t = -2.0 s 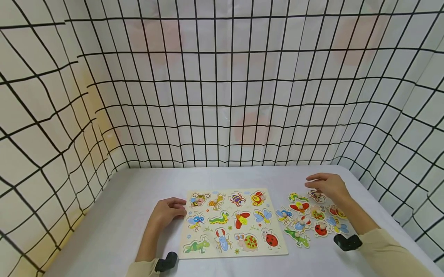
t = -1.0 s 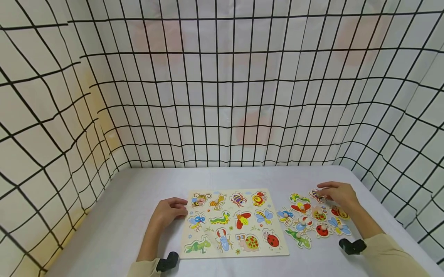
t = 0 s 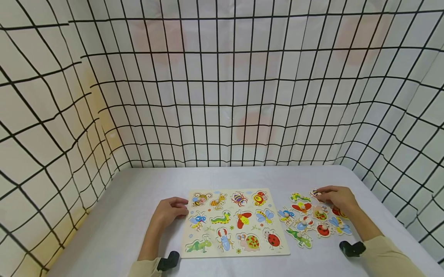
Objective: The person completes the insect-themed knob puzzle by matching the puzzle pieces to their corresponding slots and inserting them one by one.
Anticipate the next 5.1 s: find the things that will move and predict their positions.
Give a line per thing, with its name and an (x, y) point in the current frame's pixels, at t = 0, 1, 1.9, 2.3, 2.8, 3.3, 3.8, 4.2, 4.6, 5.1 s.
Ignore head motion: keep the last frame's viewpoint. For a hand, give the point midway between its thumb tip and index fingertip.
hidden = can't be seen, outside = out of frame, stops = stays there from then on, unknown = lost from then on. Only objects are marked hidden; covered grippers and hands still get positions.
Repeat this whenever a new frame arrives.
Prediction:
striped spider puzzle piece: (318, 195) (319, 194) (312, 191) (302, 190) (287, 190) (277, 192) (267, 194) (259, 195) (253, 196) (246, 197)
right hand: (321, 193) (322, 194) (315, 189) (305, 188) (290, 188) (278, 190) (269, 192) (261, 194) (255, 194) (249, 196)

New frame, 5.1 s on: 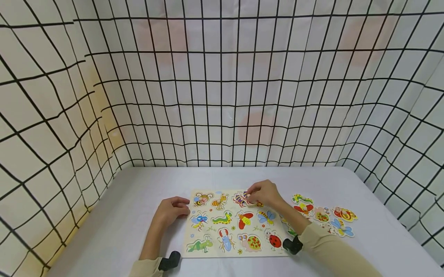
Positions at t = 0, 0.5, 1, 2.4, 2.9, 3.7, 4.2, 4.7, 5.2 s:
right hand: (250, 196) (245, 197) (242, 198) (243, 199) (242, 199) (245, 196) (252, 193) (262, 192) (273, 190)

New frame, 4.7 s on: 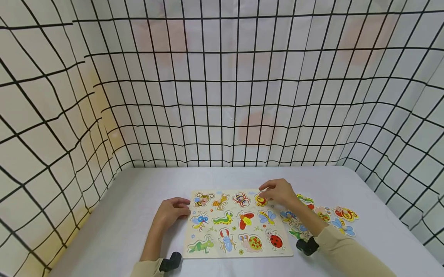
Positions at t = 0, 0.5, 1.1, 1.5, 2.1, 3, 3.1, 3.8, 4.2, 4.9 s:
right hand: (263, 192) (274, 190) (291, 190) (304, 188) (327, 188) (345, 201) (345, 202) (347, 210) stops

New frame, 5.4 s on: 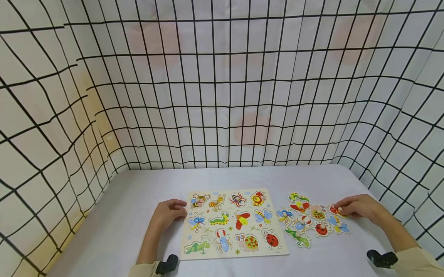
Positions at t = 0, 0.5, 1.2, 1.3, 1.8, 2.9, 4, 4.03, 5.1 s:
red and yellow bug puzzle piece: (339, 210) (336, 208) (322, 204) (320, 203) (306, 201) (277, 198) (259, 199) stops
right hand: (340, 207) (337, 204) (322, 201) (320, 200) (305, 199) (278, 196) (262, 196) stops

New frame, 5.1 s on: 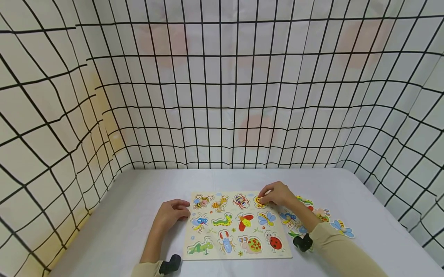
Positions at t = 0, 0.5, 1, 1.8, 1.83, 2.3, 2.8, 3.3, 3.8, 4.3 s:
right hand: (263, 199) (263, 199) (263, 199) (263, 199) (263, 200) (263, 199) (269, 199) (275, 203) (280, 207) (285, 211)

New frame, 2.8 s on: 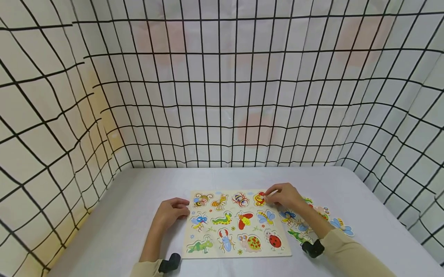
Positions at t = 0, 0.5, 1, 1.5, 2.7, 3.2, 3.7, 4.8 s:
blue fly puzzle piece: (288, 217) (288, 217) (288, 217) (288, 217) (287, 218) (287, 218) (287, 217) (277, 215)
right hand: (268, 198) (275, 201) (280, 205) (284, 209) (288, 217) (288, 216) (288, 216) (279, 212)

